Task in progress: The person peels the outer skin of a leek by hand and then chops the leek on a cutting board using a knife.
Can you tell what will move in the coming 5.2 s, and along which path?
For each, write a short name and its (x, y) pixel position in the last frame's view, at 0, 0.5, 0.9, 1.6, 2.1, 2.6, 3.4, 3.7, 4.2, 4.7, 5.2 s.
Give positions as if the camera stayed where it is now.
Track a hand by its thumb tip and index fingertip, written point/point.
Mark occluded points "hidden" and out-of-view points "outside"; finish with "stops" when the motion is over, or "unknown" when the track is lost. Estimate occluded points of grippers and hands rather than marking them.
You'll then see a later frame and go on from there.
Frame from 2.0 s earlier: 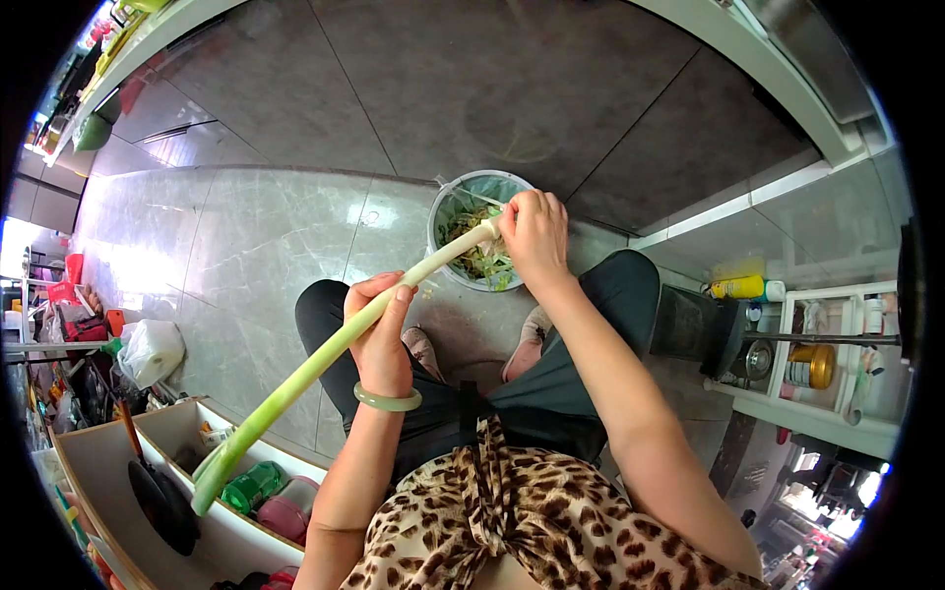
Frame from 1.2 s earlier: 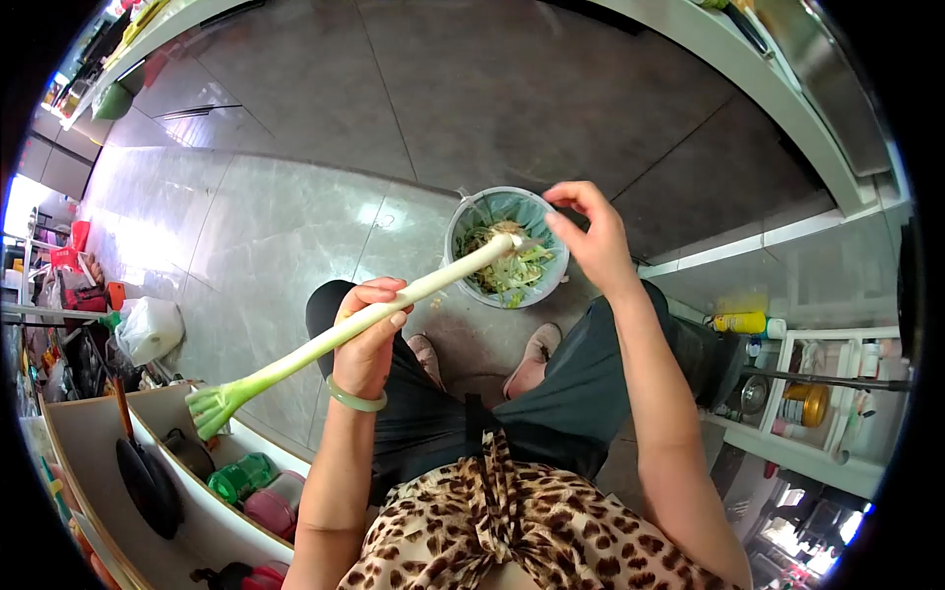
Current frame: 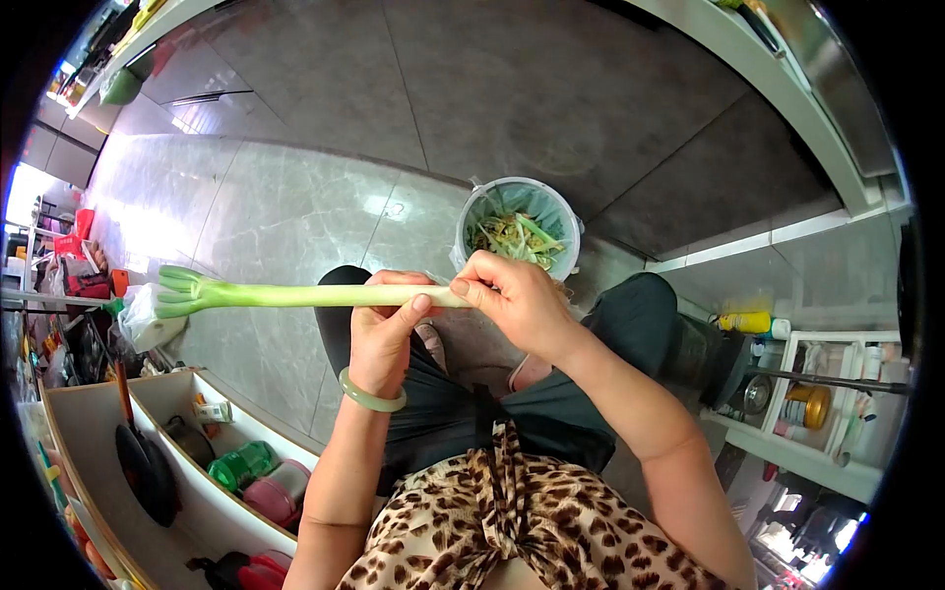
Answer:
long white and green leek: (354, 296) (360, 302) (362, 293) (348, 293) (347, 284) (347, 273) (364, 260) (359, 263) (365, 247) (387, 241) (429, 285)
leek root end: hidden hidden hidden (519, 269) (503, 260) (514, 271) (550, 269) (536, 278) (534, 280) (541, 298) (479, 419)
left hand: (413, 272)/(406, 257) (412, 281)/(406, 262) (406, 274)/(402, 257) (361, 267)/(361, 250) (337, 257)/(343, 244) (327, 241)/(341, 240) (367, 224)/(376, 230) (360, 227)/(367, 233) (333, 209)/(341, 213) (340, 194)/(357, 201) (393, 210)/(401, 226)
right hand: (443, 264)/(454, 266) (455, 243)/(454, 252) (440, 262)/(449, 259) (541, 146)/(530, 172) (485, 248)/(472, 217) (493, 255)/(469, 234) (521, 247)/(501, 232) (513, 249)/(496, 239) (483, 277)/(499, 265) (471, 291)/(513, 277) (439, 417)/(450, 397)

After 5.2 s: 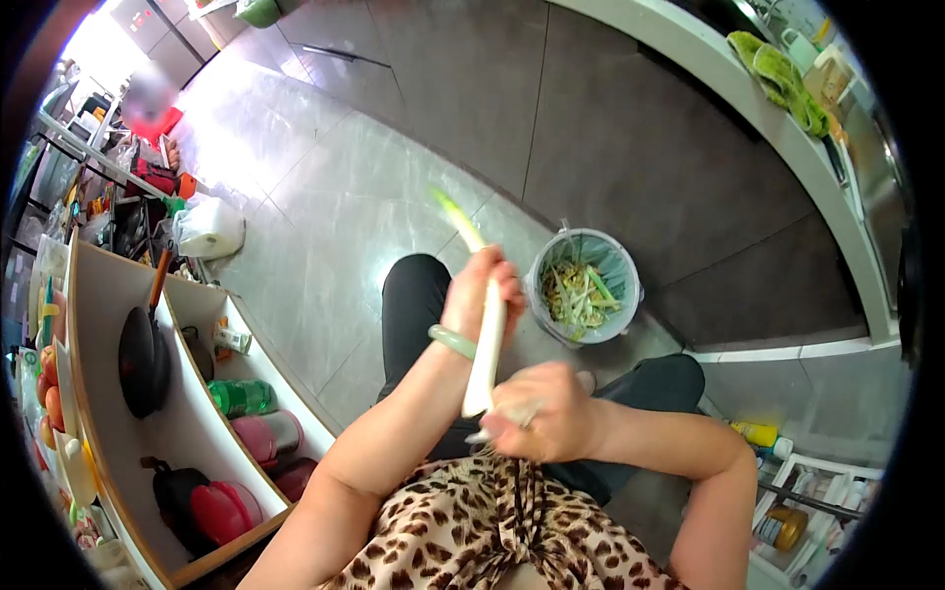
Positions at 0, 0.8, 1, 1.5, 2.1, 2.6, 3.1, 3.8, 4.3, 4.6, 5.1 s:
long white and green leek: (492, 295) (410, 265) (411, 261) (374, 244) (395, 233) (384, 260) (205, 238) (141, 249) (153, 113) (156, 95) (168, 87)
left hand: (483, 219)/(486, 234) (388, 211)/(403, 203) (390, 216)/(409, 209) (347, 197)/(364, 187) (376, 198)/(388, 196) (374, 219)/(388, 224) (205, 192)/(220, 191) (149, 202)/(166, 197) (159, 101)/(175, 94) (165, 81)/(178, 79) (175, 70)/(185, 66)
right hand: (470, 408)/(485, 394) (580, 279)/(594, 241) (610, 250)/(551, 244) (550, 263)/(536, 268) (572, 281)/(570, 291) (597, 288)/(590, 304) (428, 75)/(446, 99) outside (543, 19)/(557, 29) (552, 35)/(557, 46) (568, 15)/(574, 24)

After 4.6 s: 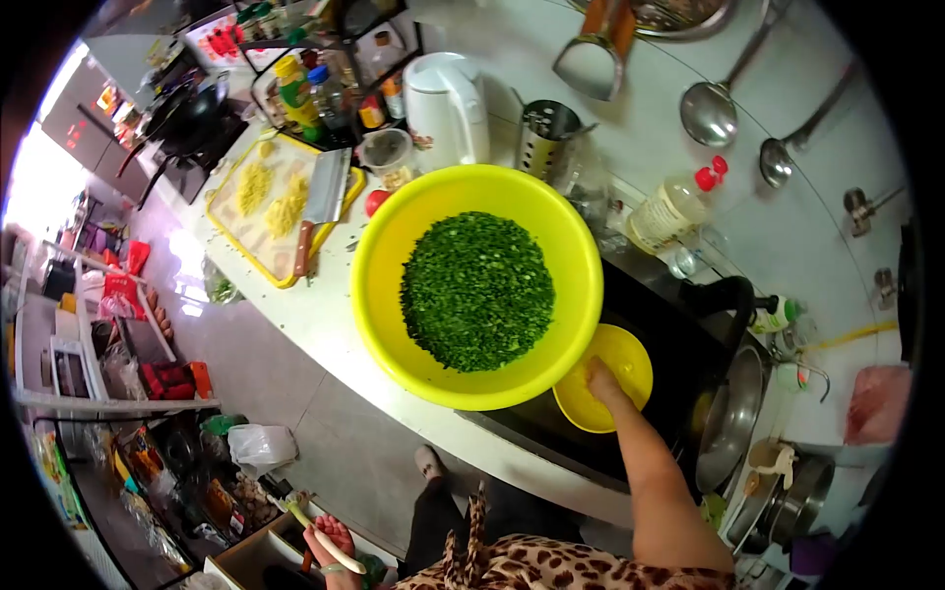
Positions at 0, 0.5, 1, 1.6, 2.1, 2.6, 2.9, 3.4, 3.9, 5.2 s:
long white and green leek: (322, 537) (283, 490) (239, 467) (229, 479) (240, 461) (217, 422) (192, 401) (154, 305) (172, 270) (199, 253)
cleaver with wooden handle: (322, 199) (322, 199) (322, 199) (322, 199) (322, 199) (322, 199) (322, 199) (322, 199) (322, 199) (258, 232)
left hand: (290, 501)/(303, 498) (255, 451)/(266, 450) (232, 422)/(242, 423) (208, 438)/(220, 439) (220, 414)/(231, 416) (220, 370)/(230, 375) (175, 366)/(184, 366) (159, 289)/(173, 278) (175, 262)/(181, 239) (214, 241)/(230, 224)
right hand: (577, 344)/(578, 346) (596, 348)/(598, 358) (603, 351)/(603, 366) (585, 357)/(590, 359) (583, 357)/(589, 352) (618, 354)/(629, 332) (637, 374)/(654, 360) (183, 312)/(184, 274) (200, 274)/(205, 262) (265, 232)/(274, 230)

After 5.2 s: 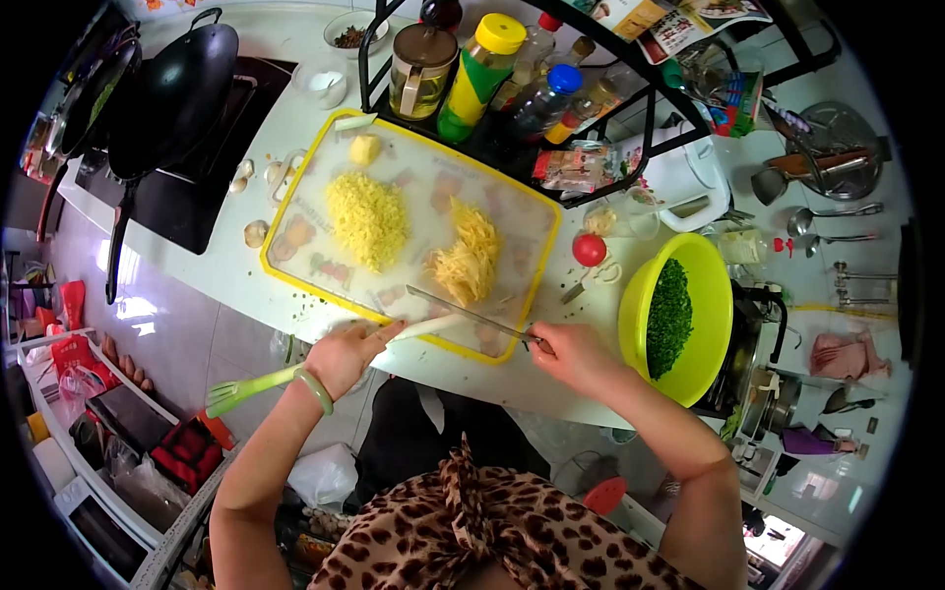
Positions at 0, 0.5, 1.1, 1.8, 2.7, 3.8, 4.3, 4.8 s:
long white and green leek: (343, 357) (336, 348) (326, 334) (329, 334) (334, 341) (409, 354) (430, 339) (430, 339)
cleaver with wooden handle: (472, 314) (477, 324) (467, 317) (454, 318) (534, 322) (583, 310) (569, 304) (562, 304)
left hand: (358, 329)/(387, 300) (355, 321)/(389, 296) (354, 308)/(388, 288) (351, 309)/(387, 285) (362, 311)/(389, 284) (472, 333)/(510, 314) (452, 305)/(472, 286) (430, 273)/(457, 254)
right hand: (522, 325)/(523, 318) (537, 312)/(539, 306) (528, 302)/(529, 295) (509, 305)/(513, 294) (584, 316)/(589, 308) (578, 349)/(578, 349) (568, 344)/(573, 350) (565, 345)/(568, 351)

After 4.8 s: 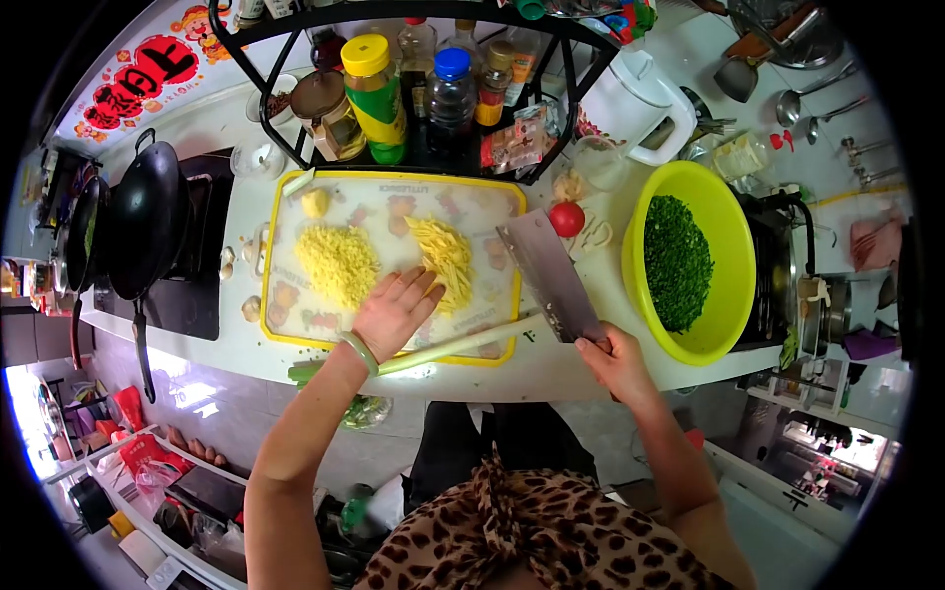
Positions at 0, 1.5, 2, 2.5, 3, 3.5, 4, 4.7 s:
cleaver with wooden handle: (552, 280) (544, 283) (542, 282) (544, 280) (535, 274) (355, 291) (340, 272) (324, 280)
bunch of yellow ginger strips: (434, 289) (437, 295) (429, 293) (432, 300) (408, 293) (274, 299) (313, 290) (312, 296)
left hand: (409, 290)/(426, 265) (412, 290)/(429, 268) (412, 296)/(427, 271) (410, 296)/(425, 271) (386, 286)/(397, 253) (259, 290)/(250, 261) (300, 293)/(291, 255) (300, 303)/(296, 268)
right hand: (566, 322)/(573, 327) (559, 323)/(564, 325) (556, 323)/(559, 320) (555, 321)/(559, 322) (549, 316)/(556, 319) (386, 312)/(403, 308) (357, 293)/(377, 292) (344, 305)/(355, 301)

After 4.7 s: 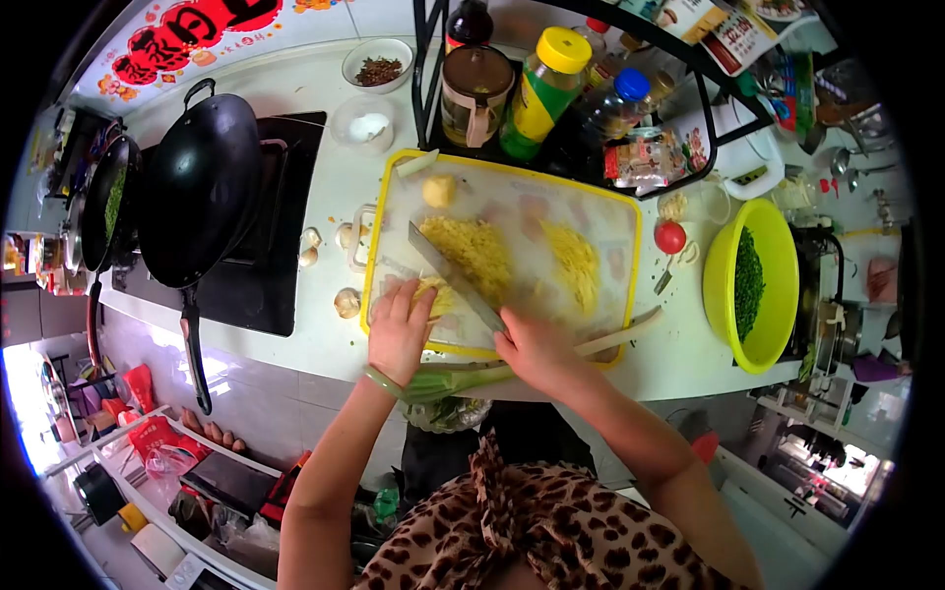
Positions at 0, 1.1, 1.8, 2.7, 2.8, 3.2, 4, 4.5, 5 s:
cleaver with wooden handle: (461, 283) (447, 274) (436, 284) (437, 272) (434, 279) (434, 273) (430, 283) (419, 284) (424, 291)
bunch of yellow ginger strips: (434, 298) (426, 289) (422, 288) (425, 292) (423, 293) (421, 290) (412, 298) stops
left hand: (415, 303)/(419, 266) (417, 286)/(418, 278) (415, 288)/(420, 279) (415, 284)/(418, 278) (413, 290)/(416, 281) (413, 289)/(420, 282) (409, 295)/(412, 283) (404, 289)/(408, 284) (404, 289)/(407, 283)
right hand: (486, 312)/(496, 308) (474, 300)/(485, 299) (469, 309)/(479, 307) (463, 295)/(474, 296) (465, 306)/(477, 305) (452, 301)/(467, 306) (458, 311)/(473, 310) (444, 313)/(457, 312) (452, 319)/(467, 319)

